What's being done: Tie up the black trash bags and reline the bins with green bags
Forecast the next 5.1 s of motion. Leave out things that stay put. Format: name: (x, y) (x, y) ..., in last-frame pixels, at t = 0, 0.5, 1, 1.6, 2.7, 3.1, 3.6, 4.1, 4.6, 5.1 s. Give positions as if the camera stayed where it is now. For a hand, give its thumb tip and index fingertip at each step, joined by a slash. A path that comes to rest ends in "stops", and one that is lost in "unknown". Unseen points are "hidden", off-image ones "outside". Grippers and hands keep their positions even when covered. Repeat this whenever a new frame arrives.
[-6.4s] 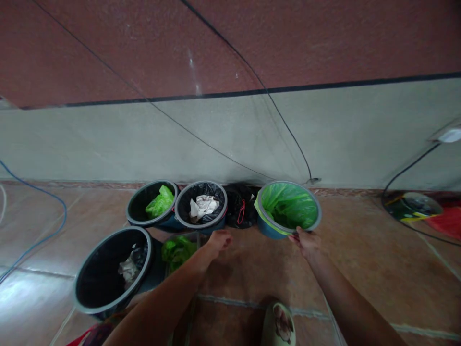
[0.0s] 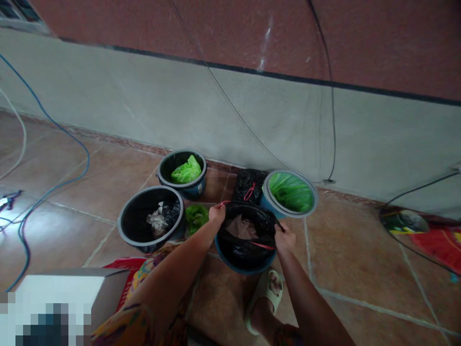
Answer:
black trash bag with red drawstring: (246, 235) (248, 240) (243, 244) (236, 249) (247, 243) stops
left hand: (225, 206)/(227, 208) (214, 195)/(216, 199) (224, 192)/(226, 198) (246, 205)/(250, 212) (242, 204)/(249, 207) (247, 222)/(252, 228) (244, 212)/(246, 216) (253, 222)/(255, 227) (254, 231)/(256, 237) (253, 224)/(253, 232)
right hand: (276, 226)/(274, 225) (293, 240)/(292, 238) unknown

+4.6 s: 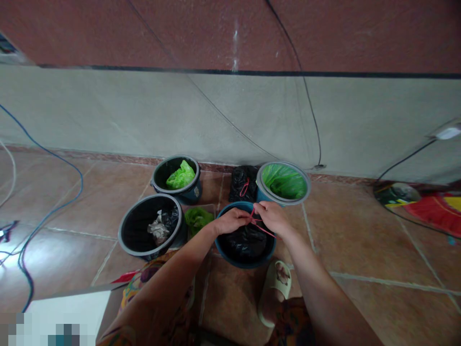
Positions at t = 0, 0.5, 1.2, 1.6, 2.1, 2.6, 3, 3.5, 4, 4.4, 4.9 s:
left hand: (251, 222)/(254, 228) (249, 216)/(251, 224) (245, 211)/(244, 212) (243, 218)/(247, 219) (241, 216)/(247, 219) (235, 214)/(238, 217) (240, 204)/(238, 215) (249, 218)/(249, 220) (247, 213)/(245, 216) (244, 218)/(243, 216) (238, 215)/(247, 209)
right hand: (254, 204)/(256, 216) (253, 202)/(262, 190) (241, 232)/(244, 242) (250, 209)/(241, 210) (241, 218)/(238, 217) (255, 209)/(253, 212) (250, 206)/(252, 216) (248, 202)/(247, 210) (247, 214)/(244, 219) (247, 219)/(246, 223) unknown

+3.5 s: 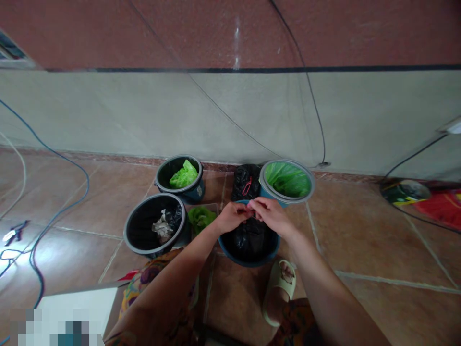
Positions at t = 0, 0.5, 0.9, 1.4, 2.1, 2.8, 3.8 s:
left hand: (253, 216)/(252, 217) (250, 211)/(249, 214) (247, 216)/(246, 214) (241, 213)/(250, 207) (242, 215)/(246, 217) (242, 227)/(245, 225) (230, 219)/(231, 206)
right hand: (251, 200)/(250, 208) (250, 211)/(247, 216) (250, 216)/(250, 221) unknown

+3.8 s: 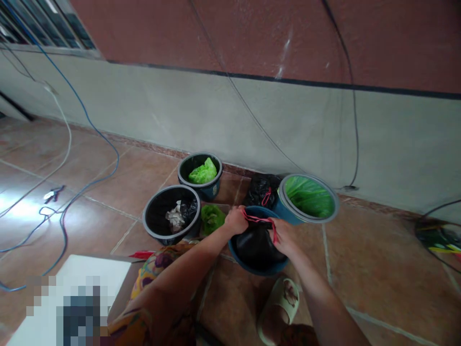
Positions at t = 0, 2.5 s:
black trash bag with red drawstring: (257, 241) (236, 189)
left hand: (244, 223)/(246, 211) (215, 216)/(216, 217)
right hand: (267, 229)/(264, 229) (241, 195)/(240, 192)

